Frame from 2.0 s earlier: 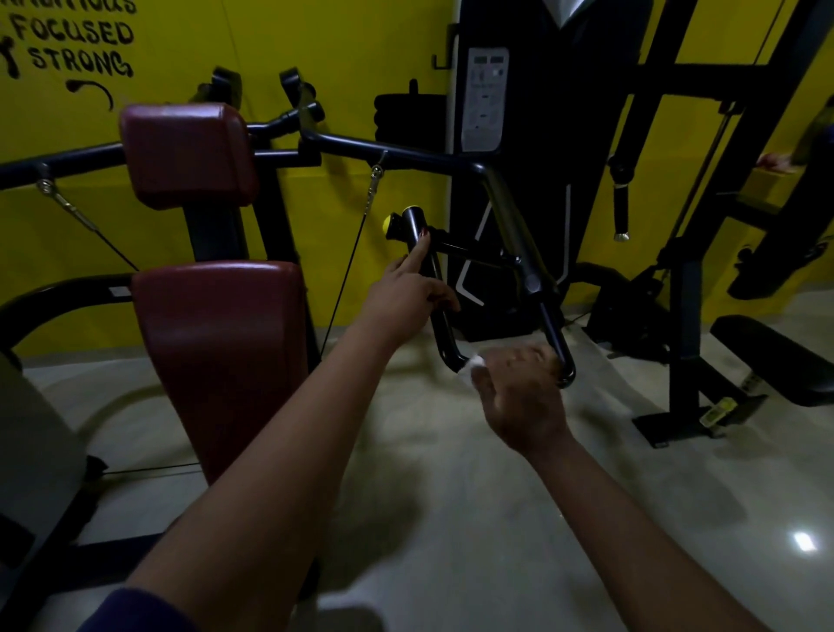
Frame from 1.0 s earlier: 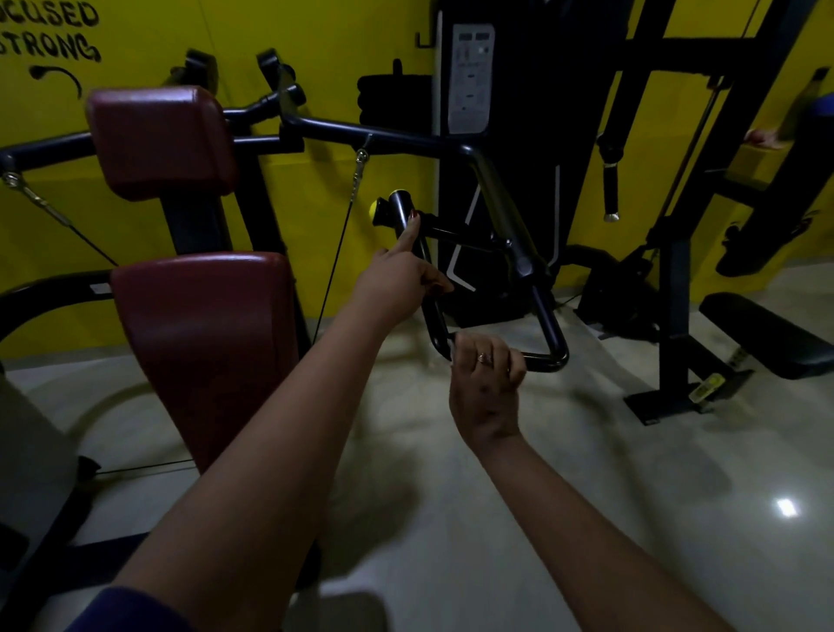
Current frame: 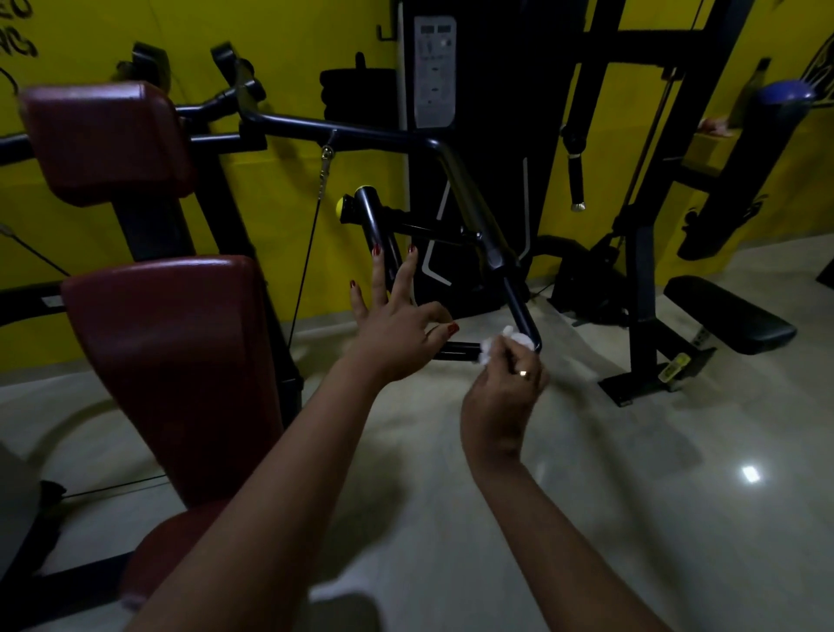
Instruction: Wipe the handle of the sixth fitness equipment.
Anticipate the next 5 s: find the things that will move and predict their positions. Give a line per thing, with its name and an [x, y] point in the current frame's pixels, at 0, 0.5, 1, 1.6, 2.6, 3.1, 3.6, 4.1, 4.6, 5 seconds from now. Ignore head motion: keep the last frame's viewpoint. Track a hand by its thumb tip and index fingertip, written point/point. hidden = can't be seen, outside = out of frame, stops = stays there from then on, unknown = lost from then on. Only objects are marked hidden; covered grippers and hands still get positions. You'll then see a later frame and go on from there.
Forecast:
crumpled white wipe: [506, 340] [521, 346] [492, 349] [505, 292] [503, 319] [531, 294] [534, 315] [485, 292] [515, 314] [514, 325]
left hand: [453, 324]/[449, 325] [445, 325]/[441, 338] [444, 323]/[435, 338] [455, 325]/[447, 334] [484, 323]/[457, 365] [485, 320]/[457, 361] stops
right hand: [489, 356]/[491, 335] [530, 358]/[532, 356] [495, 355]/[503, 341] [510, 316]/[503, 310] [518, 314]/[508, 307] [531, 312]/[520, 297] [531, 338]/[517, 335] [502, 288]/[494, 273] [542, 309]/[530, 315] [526, 330]/[514, 325]

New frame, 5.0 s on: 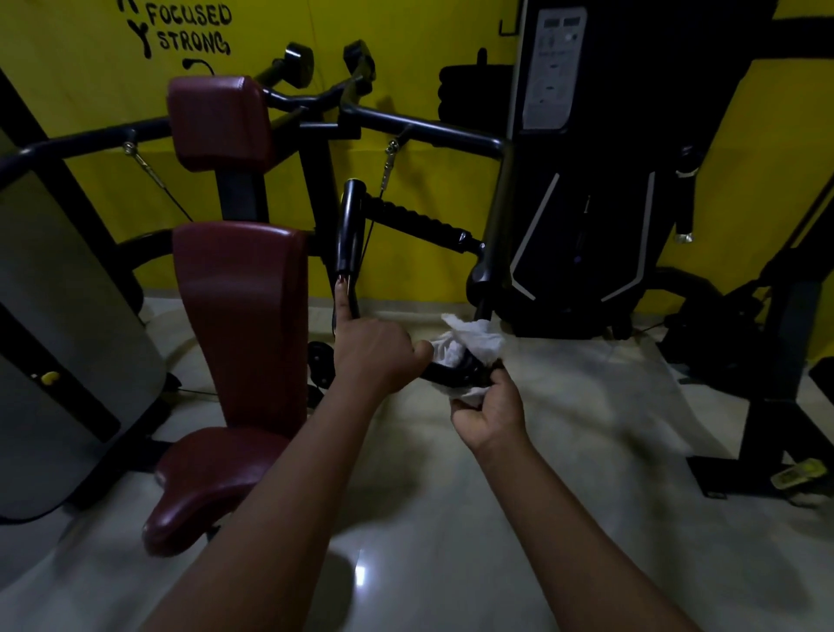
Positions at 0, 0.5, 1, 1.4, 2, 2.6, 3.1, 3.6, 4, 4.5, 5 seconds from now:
crumpled white wipe: [468, 347] [455, 354] [408, 344] [367, 305] [345, 238] [344, 194] [387, 198] [343, 185] [369, 213] [402, 244] [380, 235]
left hand: [424, 329]/[385, 364] [416, 330]/[414, 325] [338, 279]/[344, 261] [303, 280]/[317, 272] [317, 236]/[338, 239] [307, 213]/[329, 220] [338, 193]/[342, 191] [313, 113]/[352, 165] [336, 96]/[323, 127] [373, 173]/[362, 184] [355, 174]/[359, 180]
right hand: [479, 356]/[468, 346] [442, 384]/[438, 368] [380, 366]/[363, 344] [327, 317]/[332, 282] [298, 225]/[350, 209] [343, 175]/[342, 189] [390, 177]/[387, 203] [376, 210]/[338, 171] [371, 199]/[354, 184] [374, 208]/[377, 236] [365, 194]/[362, 223]

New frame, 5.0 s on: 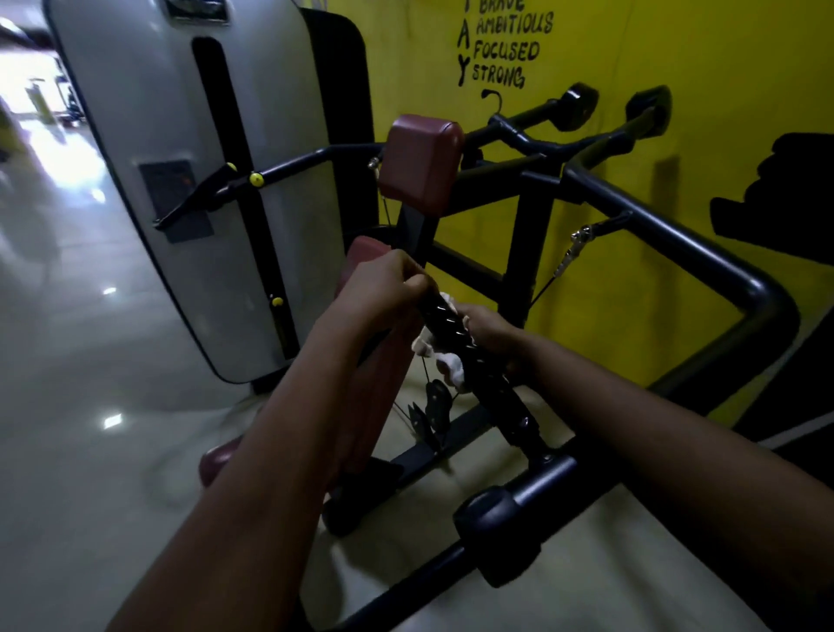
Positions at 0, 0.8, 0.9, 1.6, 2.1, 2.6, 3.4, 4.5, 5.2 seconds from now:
crumpled white wipe: [440, 352] [417, 296] [416, 296] [423, 307] [428, 313] [453, 360] [476, 343] [472, 332] [510, 348]
left hand: [426, 274]/[429, 282] [423, 268]/[426, 276] [420, 269]/[424, 276] [391, 259]/[366, 253] [415, 269]/[421, 270] [422, 277]/[427, 279] [421, 279]/[425, 287] [430, 321]/[445, 300] [444, 326]/[469, 305]
right hand: [448, 296]/[425, 328] [409, 361]/[414, 290] [408, 363]/[415, 287] [409, 297]/[405, 297] [439, 309]/[438, 302] [462, 317]/[449, 356] [434, 395]/[435, 332] [480, 340]/[475, 358] [509, 405]/[506, 348]

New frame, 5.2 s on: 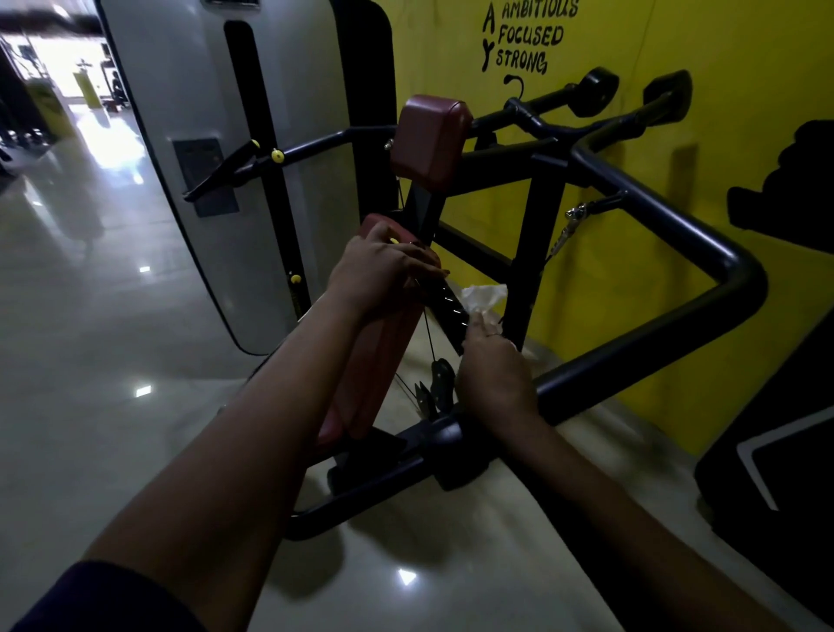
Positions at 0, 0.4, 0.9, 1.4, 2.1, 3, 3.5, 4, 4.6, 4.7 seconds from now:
crumpled white wipe: [483, 301] [452, 293] [448, 344] [492, 360] [489, 311] [452, 287] [421, 265] [464, 344] [408, 283] [398, 273]
left hand: [427, 280]/[450, 262] [417, 280]/[440, 262] [423, 287]/[445, 262] [430, 295]/[448, 265] [427, 291]/[447, 264] [408, 273]/[435, 240] [411, 261]/[413, 229] [409, 256]/[413, 230] [382, 235]/[389, 230] [381, 236]/[387, 234]
right hand: [478, 350]/[481, 302] [442, 333]/[417, 304] [488, 401]/[459, 348] [482, 365]/[488, 342] [430, 344]/[426, 304] [444, 320]/[446, 310] [426, 263]/[428, 254] [460, 311]/[456, 337] [401, 257]/[390, 244] [402, 256]/[390, 240]

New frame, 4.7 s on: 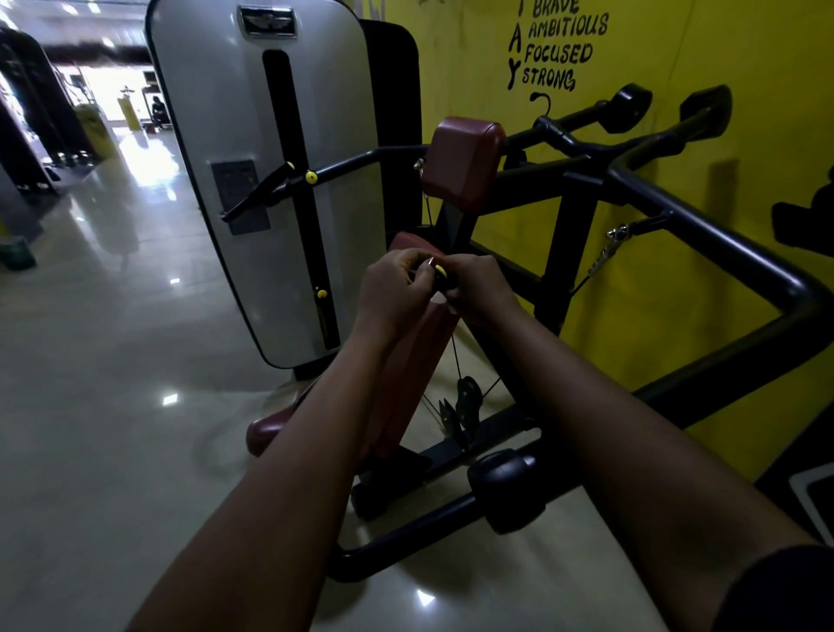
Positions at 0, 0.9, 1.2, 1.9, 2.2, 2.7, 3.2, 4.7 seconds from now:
crumpled white wipe: [439, 298] [612, 336] [825, 414] hidden hidden outside outside outside
left hand: [426, 263]/[431, 260] [628, 297]/[631, 305] [828, 404]/outside unknown
right hand: [444, 282]/[432, 265] [624, 312]/[630, 315] outside unknown

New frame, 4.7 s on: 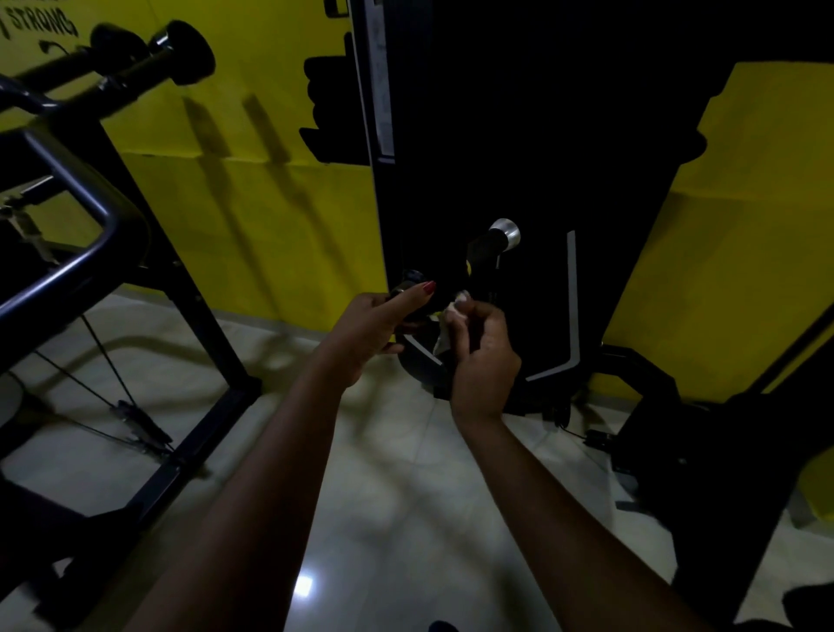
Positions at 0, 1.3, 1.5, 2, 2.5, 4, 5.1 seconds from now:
crumpled white wipe: [456, 309] [463, 317] [449, 316] [466, 306] hidden [450, 371] hidden
left hand: [430, 288]/[431, 303] [429, 287]/[435, 301] [428, 289]/[434, 304] [430, 287]/[436, 303] [427, 292]/[419, 298] [430, 294]/[438, 314] [439, 285]/[425, 284]
right hand: [458, 320]/[464, 309] [465, 329]/[461, 320] [457, 331]/[459, 319] [467, 311]/[462, 312] [426, 296]/[411, 314] [463, 373]/[456, 354] [436, 335]/[427, 341]

